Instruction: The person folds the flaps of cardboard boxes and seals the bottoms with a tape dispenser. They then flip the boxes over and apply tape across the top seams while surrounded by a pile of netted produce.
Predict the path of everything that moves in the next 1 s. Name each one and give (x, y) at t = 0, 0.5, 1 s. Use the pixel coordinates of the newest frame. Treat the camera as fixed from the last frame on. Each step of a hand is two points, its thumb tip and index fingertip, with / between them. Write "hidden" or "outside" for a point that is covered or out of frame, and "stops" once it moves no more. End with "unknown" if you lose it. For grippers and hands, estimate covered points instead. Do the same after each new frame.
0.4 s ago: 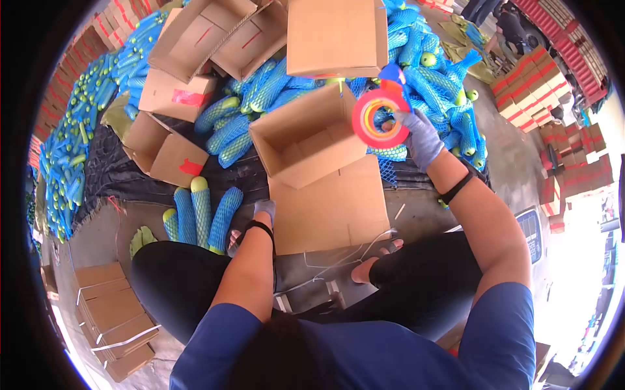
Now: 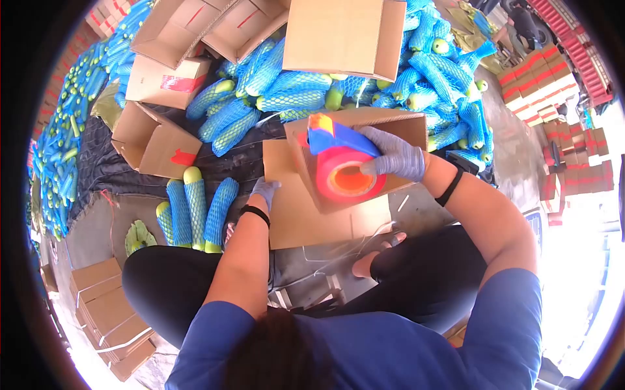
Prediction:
red and blue tape dispenser: (344, 166) (459, 92) (370, 147)
open cardboard box: (366, 151) (380, 134) (317, 143)
flattened cardboard box: (317, 210) (256, 138) (124, 74)
left hand: (279, 178)/(280, 179) (218, 128)/(214, 123) (69, 178)/(73, 155)
right hand: (360, 174)/(342, 139) (457, 93)/(444, 89) (378, 147)/(377, 133)

